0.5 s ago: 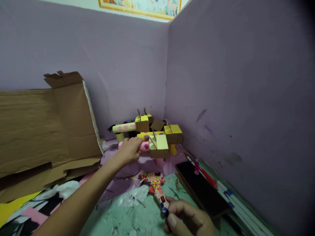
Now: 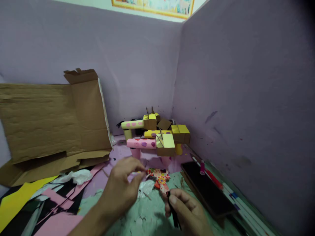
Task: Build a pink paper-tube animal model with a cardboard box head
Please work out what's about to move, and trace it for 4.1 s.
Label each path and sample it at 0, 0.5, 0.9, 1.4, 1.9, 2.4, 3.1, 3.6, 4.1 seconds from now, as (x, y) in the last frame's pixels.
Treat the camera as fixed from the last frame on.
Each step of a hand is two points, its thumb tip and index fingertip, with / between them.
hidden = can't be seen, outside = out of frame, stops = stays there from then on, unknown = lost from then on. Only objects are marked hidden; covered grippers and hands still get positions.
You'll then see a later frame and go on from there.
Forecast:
small black bundle of strands: (174, 211) (147, 235) outside (125, 231) outside outside (124, 232) outside (108, 230)
left hand: (142, 169)/(144, 173) (135, 214)/(137, 208) (130, 223)/(131, 218) (127, 210)/(125, 218) (125, 218)/(123, 228) (129, 215)/(129, 217) (129, 209)/(135, 229) (128, 226)/outside (122, 218)/(120, 224)
right hand: (170, 194)/(167, 203) (140, 213)/(143, 231) (131, 219)/outside (130, 216)/(130, 211) (130, 217)/(129, 228) (130, 216)/(132, 229) (133, 214)/(133, 223) (128, 231)/outside (132, 213)/(126, 214)

